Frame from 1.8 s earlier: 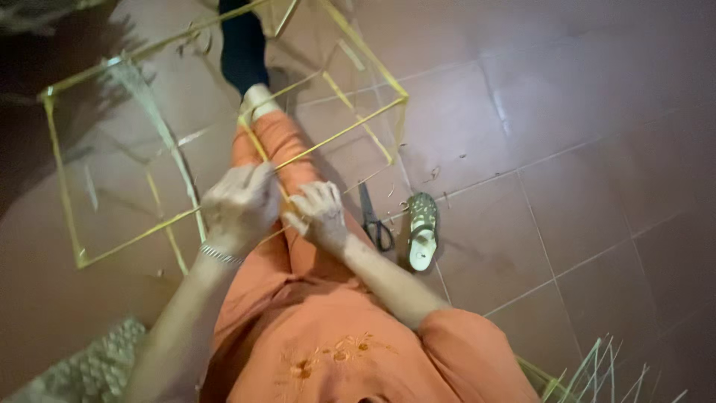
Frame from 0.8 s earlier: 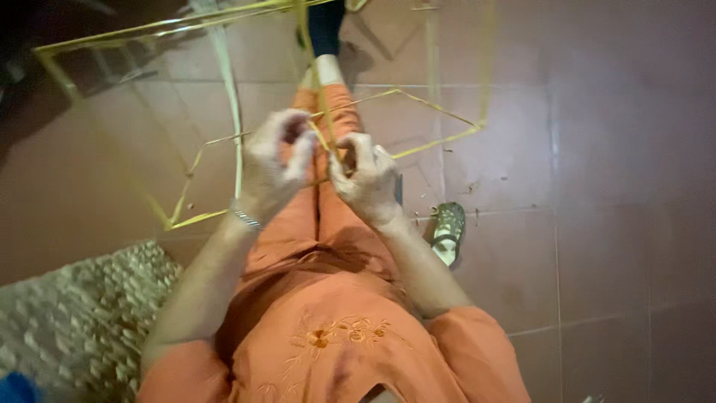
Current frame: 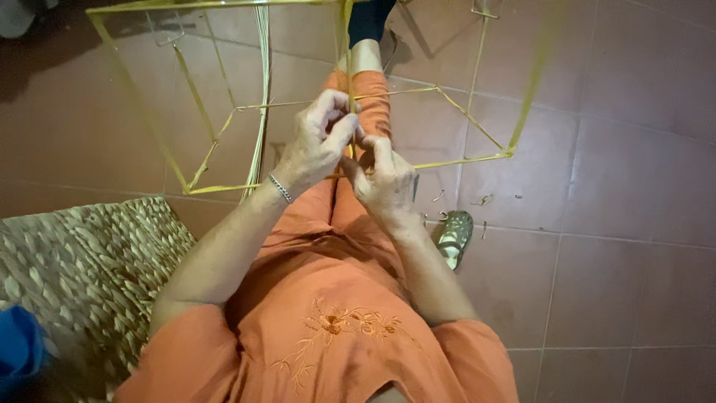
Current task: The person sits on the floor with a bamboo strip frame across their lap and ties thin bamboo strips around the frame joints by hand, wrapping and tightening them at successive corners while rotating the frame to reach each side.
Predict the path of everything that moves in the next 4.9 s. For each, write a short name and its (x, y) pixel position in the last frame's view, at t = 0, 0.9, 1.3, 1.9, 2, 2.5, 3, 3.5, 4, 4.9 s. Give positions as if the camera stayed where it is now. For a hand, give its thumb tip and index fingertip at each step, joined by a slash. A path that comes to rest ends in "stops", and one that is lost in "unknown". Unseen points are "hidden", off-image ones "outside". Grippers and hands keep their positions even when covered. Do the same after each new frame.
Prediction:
yellow box-shaped strip frame: (330, 90) (407, 64) (442, 107) (464, 50) (474, 47) (501, 55) (450, 81) (426, 96) (430, 99) (451, 88)
left hand: (352, 118)/(355, 111) (400, 124)/(388, 85) (462, 49)/(461, 66) outside outside (475, 17)/outside (356, 100)/(358, 71) (472, 136)/(486, 118) (473, 149)/(506, 142) (527, 103)/(556, 62)
right hand: (344, 157)/(362, 142) (419, 168)/(423, 153) (437, 200)/(454, 194) (517, 185)/(549, 157) (607, 182)/(660, 160) (646, 157)/(621, 149) (539, 178)/(553, 162) (504, 180)/(526, 159) (486, 184)/(500, 178) (500, 198)/(507, 182)

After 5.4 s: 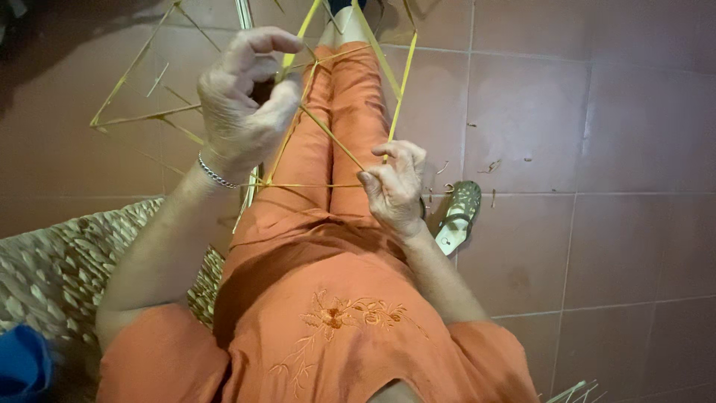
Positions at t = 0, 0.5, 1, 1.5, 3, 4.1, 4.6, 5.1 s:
yellow box-shaped strip frame: (263, 81) (264, 80) (279, 67) (305, 57) (303, 49) (313, 75) (311, 75) (301, 72)
left hand: (289, 80)/(291, 51) (311, 131)/(306, 106) (300, 109)/(294, 105) (266, 99)/(252, 115) (331, 73)/(330, 65) (328, 63)/(336, 49) (335, 81)/(335, 76) (319, 78)/(319, 78)
right hand: (356, 174)/(370, 174) (355, 200)/(365, 194) (337, 195)/(355, 194) (318, 194)/(327, 170) (347, 72)/(347, 64) (375, 135)/(379, 131) (368, 135)/(379, 141) (399, 117)/(396, 112)

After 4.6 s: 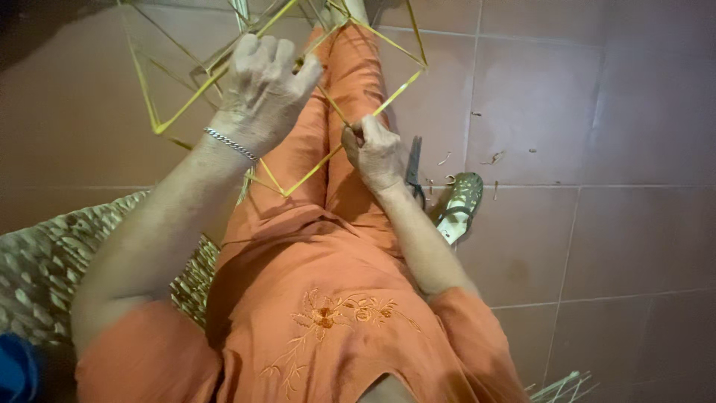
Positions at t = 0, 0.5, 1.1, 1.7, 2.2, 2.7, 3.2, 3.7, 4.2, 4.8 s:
yellow box-shaped strip frame: (277, 69) (268, 66) (232, 67) (228, 89) (213, 65) (213, 53) (225, 53) (224, 55) (221, 54) (228, 57)
left hand: (300, 76)/(299, 70) (284, 74)/(284, 73) (246, 60)/(246, 59) (260, 112)/(262, 96) (267, 97)/(263, 87) (294, 45)/(299, 49) (298, 39)/(294, 40) (251, 59)/(258, 88) (252, 67)/(255, 60) (267, 50)/(271, 62)
right hand: (345, 128)/(357, 133) (377, 108)/(375, 101) (372, 114)/(370, 115) (365, 137)/(370, 141) (323, 20)/(321, 3) (353, 1)/outside (368, 3)/(365, 13) outside/(364, 3) (353, 10)/(363, 4) (309, 96)/(309, 85)

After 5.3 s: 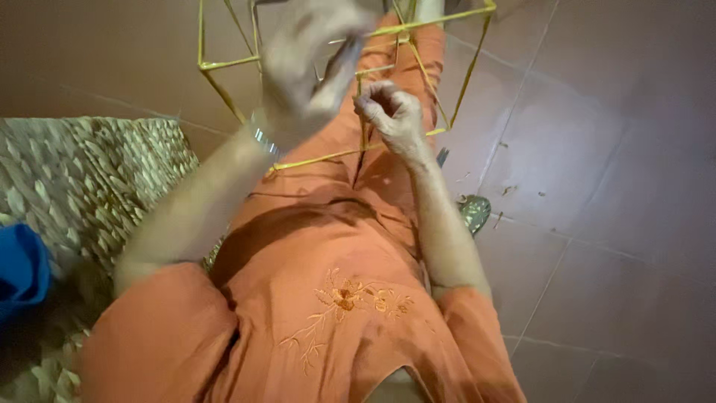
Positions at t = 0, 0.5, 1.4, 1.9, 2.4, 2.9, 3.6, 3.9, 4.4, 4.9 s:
yellow box-shaped strip frame: (341, 45) (332, 55) outside outside outside outside outside outside outside outside
left hand: (341, 44)/(352, 34) (352, 143)/(346, 136) (342, 66)/(335, 51) (349, 29)/(351, 26) (359, 19)/(336, 21) (322, 1)/outside outside (283, 21)/(261, 30) outside outside
right hand: (362, 101)/(361, 100) (371, 138)/(373, 128) (358, 67)/(358, 56) (371, 9)/outside outside outside (400, 22)/(408, 39) (407, 31)/(416, 51) (414, 58)/(417, 70) (386, 72)/(393, 49)

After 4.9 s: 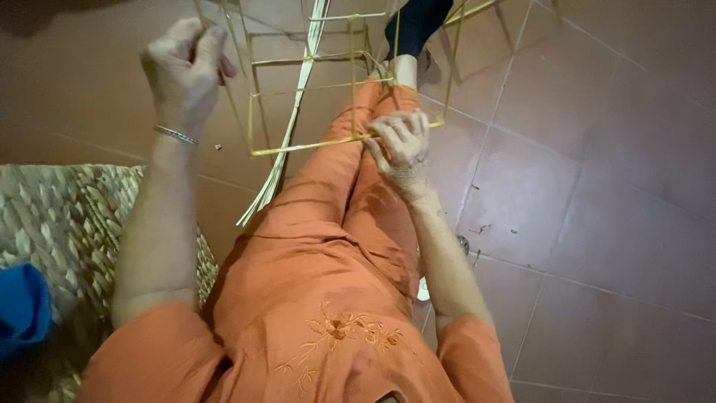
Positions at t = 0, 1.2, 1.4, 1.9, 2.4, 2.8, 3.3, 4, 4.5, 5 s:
yellow box-shaped strip frame: (336, 56) (337, 32) (333, 27) (277, 8) (225, 14) (197, 26) (211, 31) (250, 36) (407, 132) (402, 135)
left hand: (215, 27)/(224, 44) (353, 95)/(344, 91) (357, 84)/(344, 84) (310, 85)/(295, 87) (262, 105)/(252, 106) (203, 79)/(156, 36) (257, 77)/(261, 58) (194, 154)/(206, 149) (233, 107)/(235, 119) (355, 170)/(358, 155)
right hand: (367, 140)/(372, 123) (413, 101)/(424, 97) (410, 91)/(424, 89) (415, 77)/(412, 57) (347, 100)/(356, 75) (285, 145)/(287, 131) (256, 154)/(263, 128) (355, 119)/(382, 78) (374, 219)/(386, 212) (373, 213)/(375, 208)

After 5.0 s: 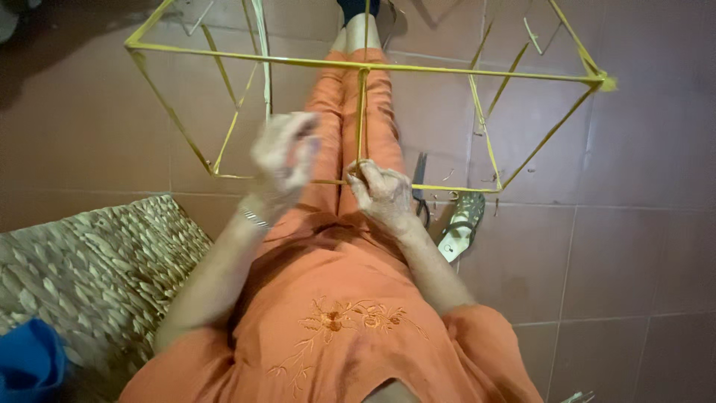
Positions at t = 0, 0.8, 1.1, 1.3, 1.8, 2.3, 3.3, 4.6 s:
yellow box-shaped strip frame: (360, 84) (354, 101) (352, 102) (359, 103) (373, 96) (383, 96) (384, 93) (355, 93)
left hand: (312, 134)/(309, 117) (348, 195)/(340, 186) (380, 159)/(382, 149) (368, 156)/(365, 151) (389, 174)/(384, 166) (397, 176)/(392, 167) (393, 176)/(390, 169) (404, 180)/(398, 177)
right hand: (354, 176)/(354, 170) (342, 201)/(344, 193) (335, 205)/(336, 193) (371, 212)/(372, 196) (539, 194)/(536, 179) (538, 196)/(536, 192) (533, 184)/(541, 177) (528, 160)/(517, 167)

